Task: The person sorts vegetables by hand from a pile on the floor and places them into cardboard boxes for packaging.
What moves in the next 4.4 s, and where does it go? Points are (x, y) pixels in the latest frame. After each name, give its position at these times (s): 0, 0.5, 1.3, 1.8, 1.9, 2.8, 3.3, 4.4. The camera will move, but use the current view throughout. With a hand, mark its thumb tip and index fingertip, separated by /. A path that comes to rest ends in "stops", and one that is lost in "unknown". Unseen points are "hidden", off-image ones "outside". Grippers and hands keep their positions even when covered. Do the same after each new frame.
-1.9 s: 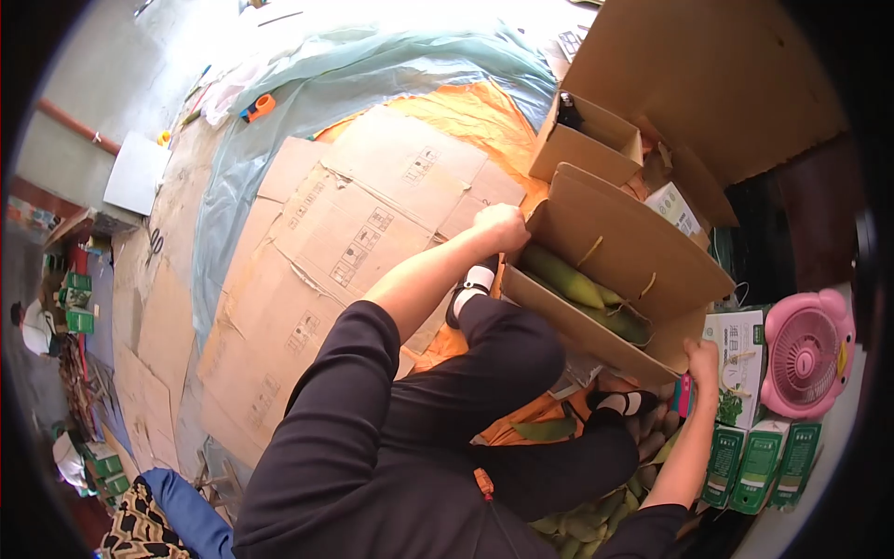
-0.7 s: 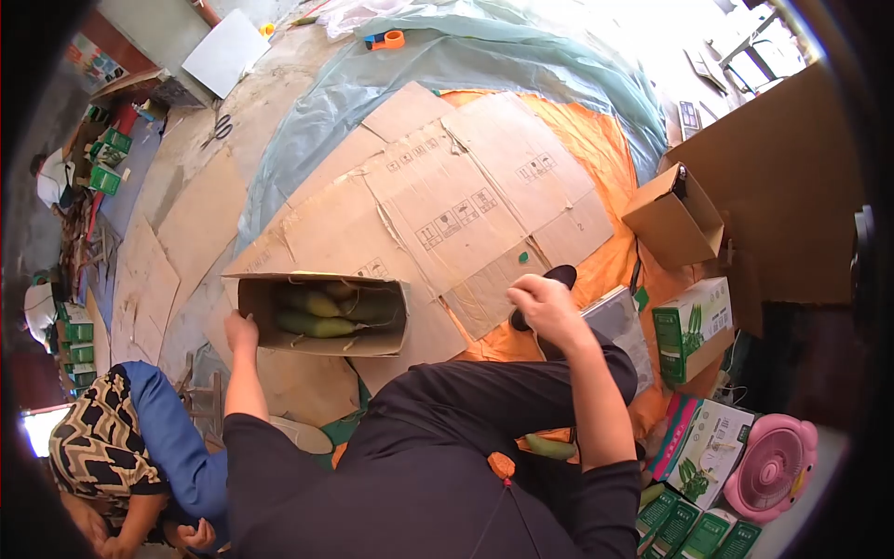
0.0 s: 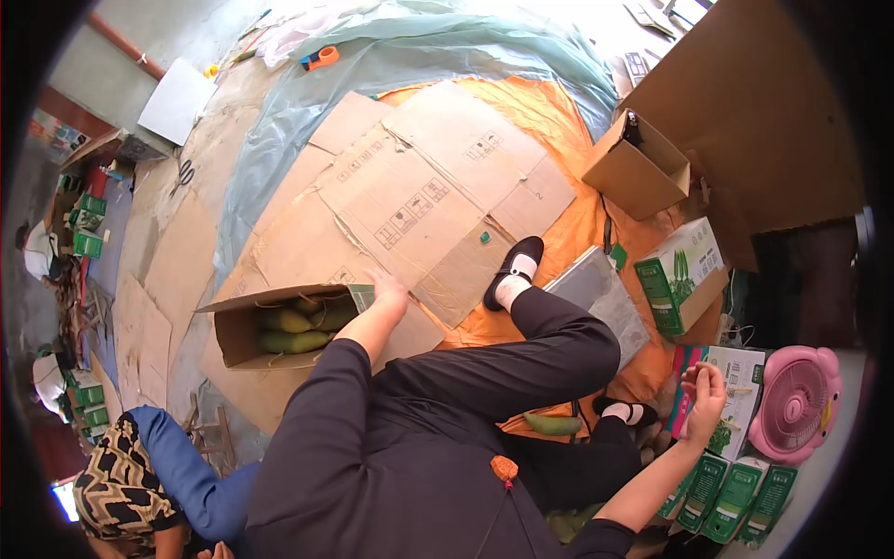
green printed cardboard produce box: (768, 504) (768, 504) (768, 504) (768, 504) (768, 504) (770, 504) (755, 529) (726, 392)
left hand: (396, 301)/(393, 287) (367, 337)/(365, 322) (362, 319)/(364, 311) (550, 262)/(555, 257) (619, 294)/(626, 290) (640, 375)/(646, 374) (633, 382)/(639, 382) (665, 416)/(710, 399)
right hand: (704, 367)/(699, 364) (682, 396)/(677, 392) (717, 456)/(732, 449) (683, 500)/(684, 496) (695, 513)/(696, 509) (746, 540)/(742, 550) outside (758, 458)/(746, 463)

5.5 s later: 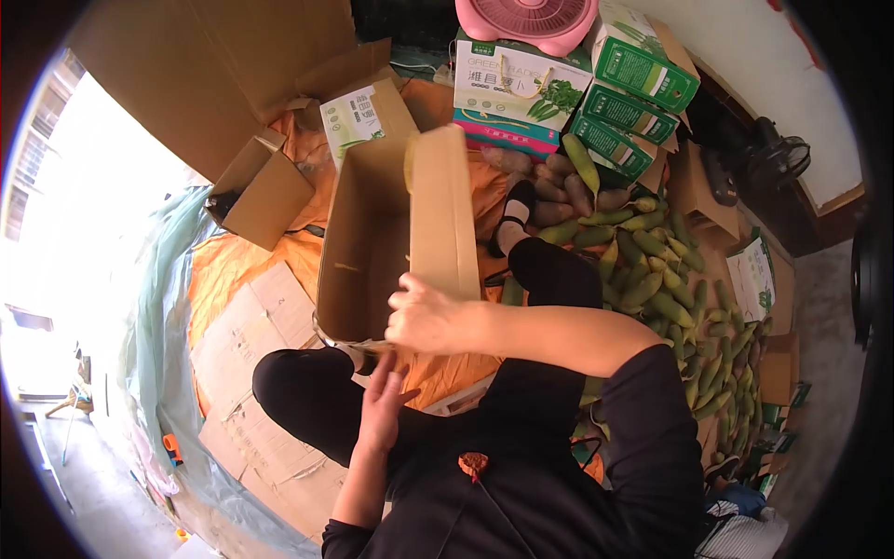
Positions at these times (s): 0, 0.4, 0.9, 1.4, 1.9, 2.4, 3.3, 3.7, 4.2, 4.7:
green printed cardboard produce box: (398, 238) (426, 201) (419, 201) (392, 226) (402, 228) (403, 219) (386, 236) (399, 224) (399, 225) (407, 232)
green radish: (511, 293) (511, 293) (511, 293) (511, 293) (511, 293) (519, 291) (445, 169) (377, 273) hidden hidden
left hand: (389, 370)/(390, 353) (346, 296)/(349, 260) (367, 259)/(362, 256) (380, 285)/(373, 283) (380, 291)/(379, 280) (384, 289)/(381, 281) (388, 298)/(384, 290) stops
right hand: (409, 337)/(412, 333) (494, 255)/(498, 258) (516, 228)/(511, 227) (596, 255)/(591, 250) (530, 325)/(535, 319) (503, 310)/(519, 304) (477, 196)/(464, 150) (370, 270)/(367, 267) (438, 226)/(432, 210) (640, 357)/(641, 347)

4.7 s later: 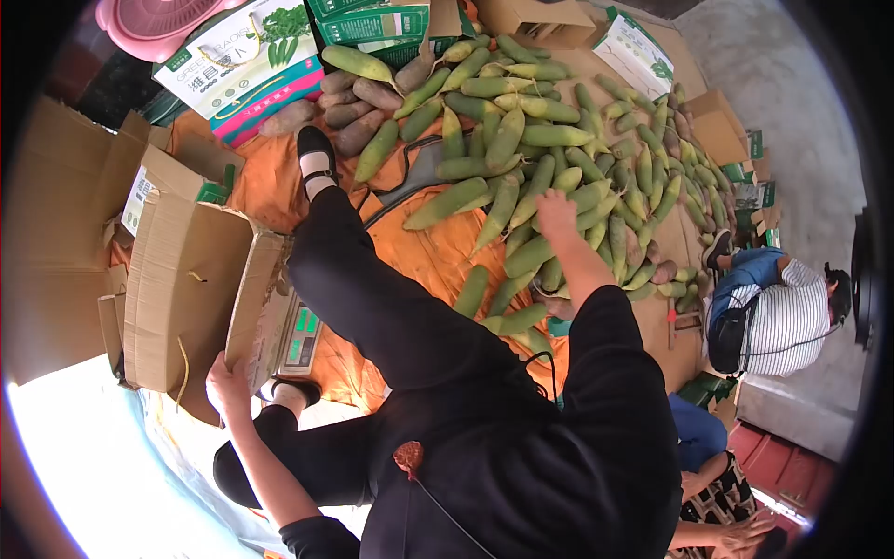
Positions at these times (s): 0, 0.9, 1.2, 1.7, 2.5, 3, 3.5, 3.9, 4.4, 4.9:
green printed cardboard produce box: (207, 300) (195, 303) (196, 311) (189, 309) (201, 304) (208, 304) (194, 306) (193, 313) stops
green radish: hidden (542, 171) (464, 122) (184, 297) hidden hidden (247, 290) stops
green radish: (499, 210) (499, 210) (499, 210) (499, 210) (499, 210) (499, 210) (496, 216) (474, 195) (208, 241) (251, 254)
right hand: (545, 212)/(540, 201) (547, 186)/(552, 156) (494, 119)/(508, 68) (176, 301)/(148, 265) (391, 155)/(394, 144) (502, 189)/(510, 165) (506, 205)/(510, 184) (492, 184)/(499, 161) (179, 246)/(175, 210) (196, 258)/(191, 236)

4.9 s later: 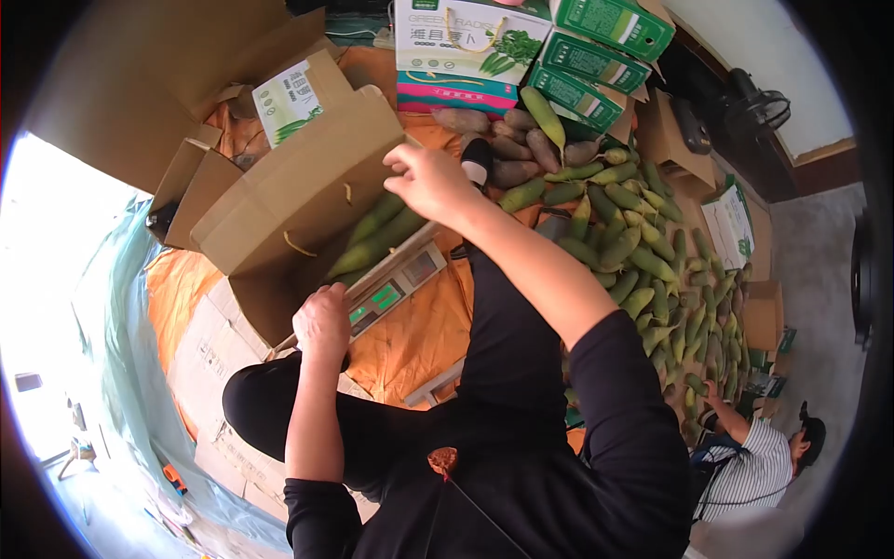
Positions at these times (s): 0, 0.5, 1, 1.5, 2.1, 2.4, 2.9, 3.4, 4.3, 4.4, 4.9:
green printed cardboard produce box: (319, 224) (339, 219) (347, 222) (335, 216) (325, 219) (322, 223) (318, 219) (335, 219) (340, 211) (341, 215) (322, 218)
green radish: (594, 347) (594, 347) (594, 347) (586, 330) (586, 270) (519, 165) (297, 268) (324, 254) stops
left hand: (342, 302)/(340, 303) (343, 301)/(338, 294) (347, 299)/(340, 289) (345, 300)/(341, 293) (346, 302)/(343, 298) (340, 304)/(340, 301) (338, 311)/(343, 305) (342, 298)/(337, 294) (346, 299)/(341, 292) (346, 300)/(342, 289) (317, 324)/(317, 321)
right hand: (394, 182)/(399, 160) (528, 325)/(529, 323) (539, 346)/(539, 341) (574, 349)/(572, 344) (586, 284)/(602, 253) (504, 212)/(522, 127) (294, 281)/(269, 256) (513, 195)/(510, 178) (511, 366)/(511, 363) (509, 366)/(510, 363) (521, 325)/(523, 315)

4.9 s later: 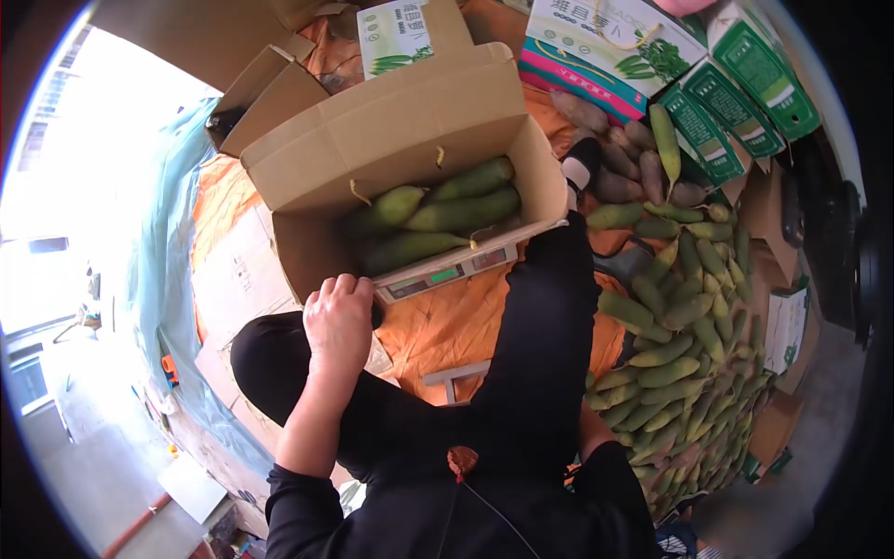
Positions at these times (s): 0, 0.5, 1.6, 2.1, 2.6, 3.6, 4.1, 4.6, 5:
green printed cardboard produce box: (402, 179) (398, 181) (405, 190) (418, 193) (415, 192) (420, 196) (409, 184) (401, 189) (395, 187)
green radish: hidden (677, 298) (413, 235) stops
green radish: hidden hidden hidden hidden hidden hidden (578, 355) (651, 200) (465, 206)
left hand: (360, 300)/(362, 296) (360, 299)/(361, 296) (365, 292)/(365, 295) (379, 287)/(378, 272) (376, 287)/(379, 264) (382, 285)/(381, 271) (384, 286)/(378, 278) stops
right hand: (566, 349)/(572, 339) (654, 312)/(684, 294) (635, 271)/(639, 258) (604, 353)/(607, 348) (573, 395)/(574, 395) (551, 383)/(553, 370) (575, 367)/(585, 348) (641, 273)/(696, 218) (489, 230)/(487, 177)

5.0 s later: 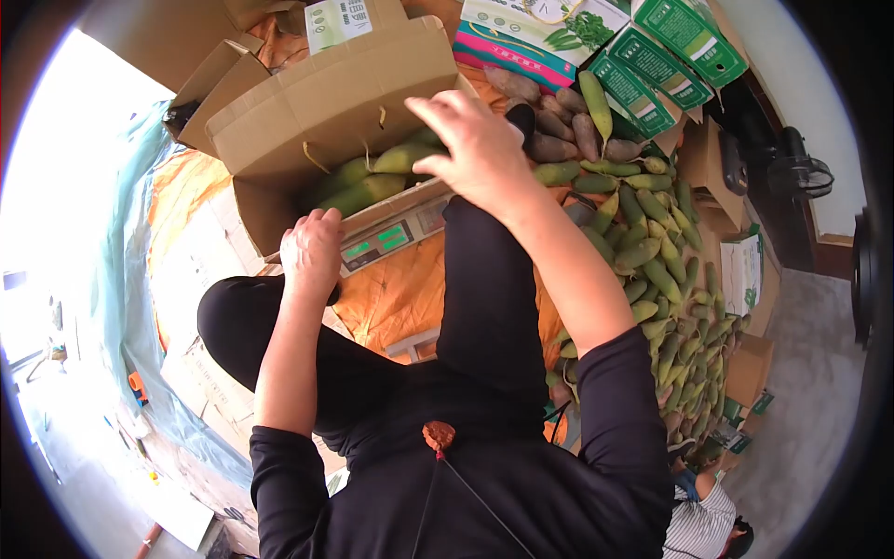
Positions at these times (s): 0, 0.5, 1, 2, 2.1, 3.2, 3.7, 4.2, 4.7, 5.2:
green printed cardboard produce box: (346, 140) (371, 139) (372, 147) (365, 134) (362, 134) (347, 153) (367, 155) (378, 135) (368, 140) (370, 141)
green radish: hidden (539, 366) (539, 366) (530, 339) (530, 338) (387, 153) stops
left hand: (338, 233)/(331, 230) (337, 230)/(334, 216) (337, 228)/(333, 214) (342, 233)/(336, 224) (341, 233)/(335, 225) (339, 234)/(335, 230) (346, 232)/(341, 214) (350, 221)/(347, 209) (334, 210)/(330, 203) (332, 210)/(328, 203)
right hand: (432, 153)/(426, 106) (527, 294)/(530, 287) (543, 360)/(547, 361) (521, 357)/(530, 346) (525, 353)/(536, 340) (452, 144)/(455, 103) (535, 300)/(537, 300) (507, 326)/(512, 319) stops

